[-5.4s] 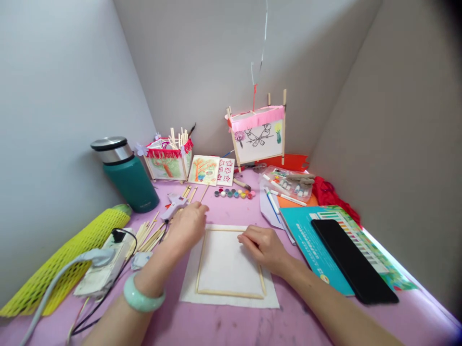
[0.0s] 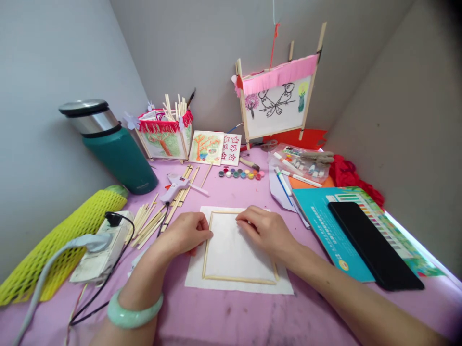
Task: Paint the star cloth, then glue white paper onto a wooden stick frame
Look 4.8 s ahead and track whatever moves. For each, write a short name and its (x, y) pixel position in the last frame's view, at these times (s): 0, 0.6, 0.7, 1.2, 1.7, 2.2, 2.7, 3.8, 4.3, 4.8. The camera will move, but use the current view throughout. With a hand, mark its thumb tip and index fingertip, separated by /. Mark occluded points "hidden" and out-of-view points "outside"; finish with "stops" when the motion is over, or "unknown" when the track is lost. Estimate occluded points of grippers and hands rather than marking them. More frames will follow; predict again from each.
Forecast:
right hand: (241, 222)/(237, 224) (229, 211)/(227, 214) (229, 211)/(227, 214) (229, 211)/(228, 214) (229, 211)/(228, 215) (229, 211)/(227, 216) (220, 246)/(223, 243) (240, 224)/(241, 228) (259, 196)/(259, 203) (216, 239)/(211, 243)

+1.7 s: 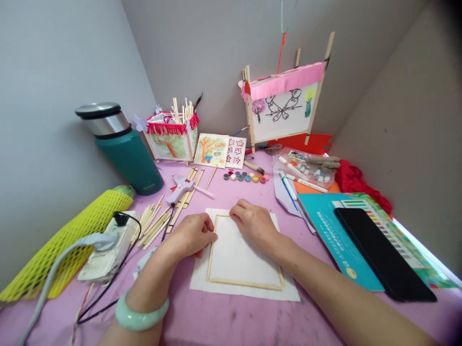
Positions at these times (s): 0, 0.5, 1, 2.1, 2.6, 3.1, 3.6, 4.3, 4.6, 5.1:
right hand: (234, 214)/(232, 218) (234, 214)/(232, 219) (226, 249)/(229, 246) (246, 227)/(247, 232) (266, 200)/(265, 207) (221, 242)/(216, 245) (216, 265)/(211, 271) stops

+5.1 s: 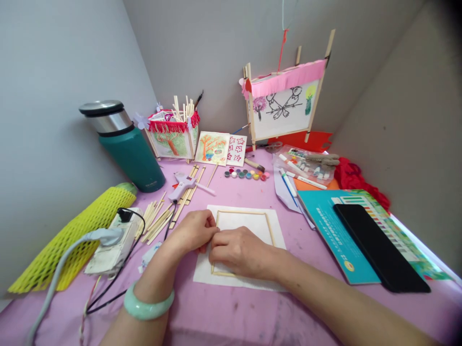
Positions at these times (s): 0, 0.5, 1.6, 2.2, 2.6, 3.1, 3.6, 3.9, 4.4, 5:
right hand: (219, 256)/(214, 263) (228, 225)/(222, 228) (236, 211)/(233, 212) (234, 277)/(234, 275) (234, 276)/(234, 276) (233, 276)/(234, 277) (233, 276)/(235, 278) (232, 266)/(233, 261) (231, 209)/(228, 213) (231, 212)/(231, 216)

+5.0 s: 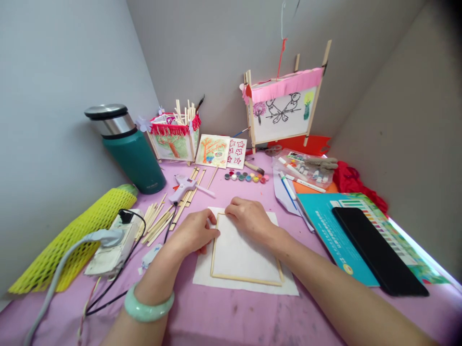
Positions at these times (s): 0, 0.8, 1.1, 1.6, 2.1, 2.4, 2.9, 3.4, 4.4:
lilac hot glue gun: (183, 187) (183, 187) (183, 187) (183, 187) (183, 187) (183, 187) (177, 188) (176, 185) (375, 191)
left hand: (216, 233)/(216, 225) (217, 233)/(220, 214) (217, 233)/(221, 212) (217, 233)/(221, 211) (217, 233)/(220, 212) (216, 233)/(221, 213) (214, 234)/(219, 211) (216, 230)/(214, 212) (215, 233)/(217, 209)
right hand: (231, 214)/(231, 219) (231, 214)/(230, 219) (231, 214)/(228, 217) (230, 214)/(228, 217) (231, 214)/(229, 217) (230, 215)/(228, 216) (180, 193)/(187, 203) (170, 188)/(176, 199) (402, 220)/(338, 196)

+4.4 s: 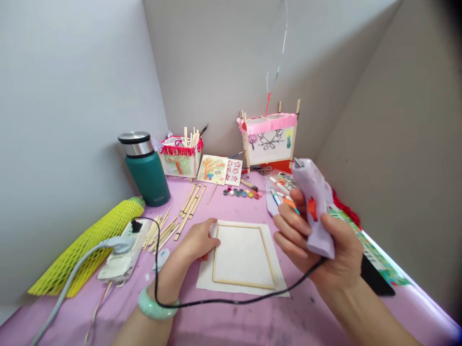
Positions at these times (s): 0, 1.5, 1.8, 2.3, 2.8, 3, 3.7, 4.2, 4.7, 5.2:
lilac hot glue gun: (315, 197) (240, 223) (239, 223) (238, 224) (239, 224) (238, 224) (246, 218) (199, 192) (200, 200) (200, 200)
left hand: (216, 242)/(218, 221) (216, 241)/(216, 231) stops
right hand: (326, 211)/(299, 200) (231, 224)/(235, 237) (230, 224)/(234, 238) (229, 224)/(233, 237) (229, 224)/(234, 238) (229, 226)/(233, 239) (235, 218)/(239, 235) (199, 180)/(196, 189) (219, 209)/(218, 213) (232, 223)/(228, 225)

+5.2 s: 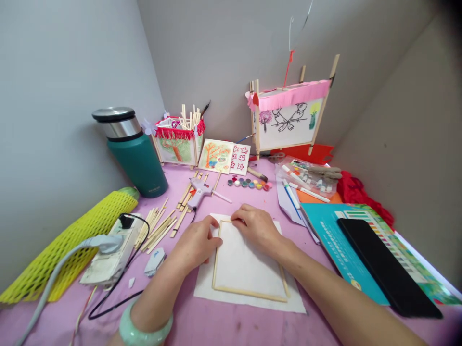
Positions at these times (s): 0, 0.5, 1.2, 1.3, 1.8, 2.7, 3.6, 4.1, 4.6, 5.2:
right hand: (236, 220)/(231, 222) (236, 220)/(235, 227) (236, 227)/(235, 229) (236, 226)/(235, 228) (237, 225)/(237, 228) (236, 223)/(234, 226) (236, 221)/(237, 223) (236, 221)/(237, 224) (236, 222)/(236, 225) (281, 218)/(275, 221)

